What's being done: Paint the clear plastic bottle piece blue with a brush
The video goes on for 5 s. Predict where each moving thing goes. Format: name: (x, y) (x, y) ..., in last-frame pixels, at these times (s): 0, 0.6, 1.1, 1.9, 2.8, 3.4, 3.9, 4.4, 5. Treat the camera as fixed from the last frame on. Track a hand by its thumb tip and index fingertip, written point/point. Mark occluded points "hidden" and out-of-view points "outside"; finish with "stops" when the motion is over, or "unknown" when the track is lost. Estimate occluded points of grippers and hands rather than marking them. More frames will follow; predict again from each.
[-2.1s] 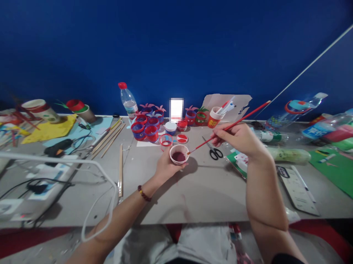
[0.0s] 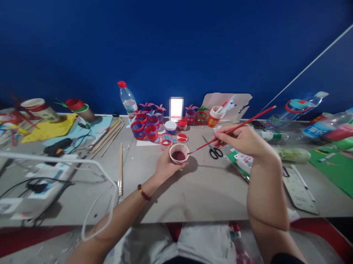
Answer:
long red paintbrush: (230, 131) (232, 131) (234, 130) (232, 138) (237, 142) (238, 142) (239, 142) (241, 138) (230, 140)
right hand: (214, 134)/(213, 141) (216, 134)/(214, 140) (216, 134)/(214, 138) (213, 145)/(211, 149) (215, 149)/(214, 153) (217, 147)/(216, 154) (218, 147)/(216, 154) (219, 143)/(217, 148) (210, 146)/(211, 153)

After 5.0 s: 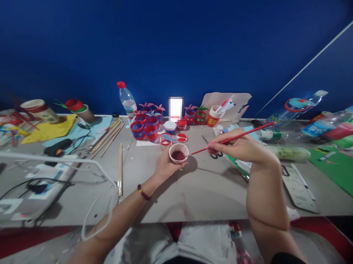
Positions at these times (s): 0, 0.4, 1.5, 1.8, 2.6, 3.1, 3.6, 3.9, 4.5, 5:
long red paintbrush: (229, 139) (232, 142) (237, 144) (238, 144) (240, 143) (243, 140) (238, 146) (239, 147) (241, 151) (242, 152)
right hand: (208, 145)/(210, 153) (212, 148)/(212, 155) (216, 149)/(215, 156) (217, 149)/(215, 157) (217, 149)/(215, 157) (217, 144)/(214, 149) (216, 152)/(210, 153) (215, 152)/(209, 153) (217, 155)/(211, 159) (217, 156)/(213, 160)

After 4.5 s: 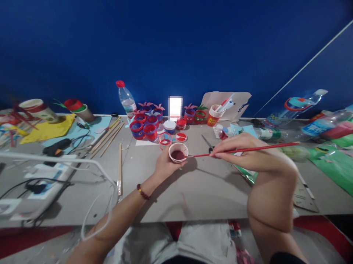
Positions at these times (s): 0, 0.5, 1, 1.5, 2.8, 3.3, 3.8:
long red paintbrush: (241, 150) (242, 151) (243, 151) (249, 145) (244, 149) (245, 148) (246, 146)
right hand: (217, 154)/(211, 158) (217, 155)/(213, 159) (218, 155)/(214, 160) (221, 150)/(220, 156) (219, 153)/(217, 162) (220, 152)/(218, 160) (219, 149)/(214, 154)

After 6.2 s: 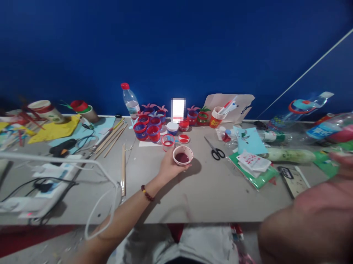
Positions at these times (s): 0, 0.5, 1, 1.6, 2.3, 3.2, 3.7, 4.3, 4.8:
long red paintbrush: hidden (318, 195) (218, 174) (224, 159) (232, 163) (237, 175) (237, 184) (234, 195) (236, 199)

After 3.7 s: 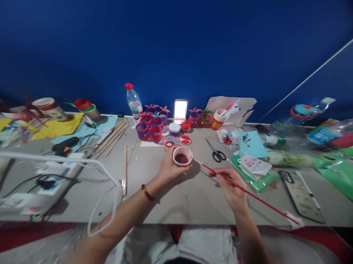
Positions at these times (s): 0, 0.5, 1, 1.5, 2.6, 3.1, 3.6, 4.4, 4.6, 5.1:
paper cup of reddish rinse water: (183, 156) (183, 157) (183, 157) (183, 157) hidden (186, 161) (195, 154) (203, 127) stops
long red paintbrush: (239, 187) (236, 198) (238, 201) (238, 200) (205, 166) (200, 163) (208, 158) (207, 129) (208, 131) (192, 146)
right hand: (218, 175)/(217, 173) (211, 180)/(208, 180) (213, 182)/(210, 182) (214, 183)/(211, 183) (189, 170)/(198, 148) (184, 171)/(194, 147) (191, 161)/(202, 141) (198, 128)/(209, 116) (199, 130)/(209, 117) (192, 157)/(189, 140)

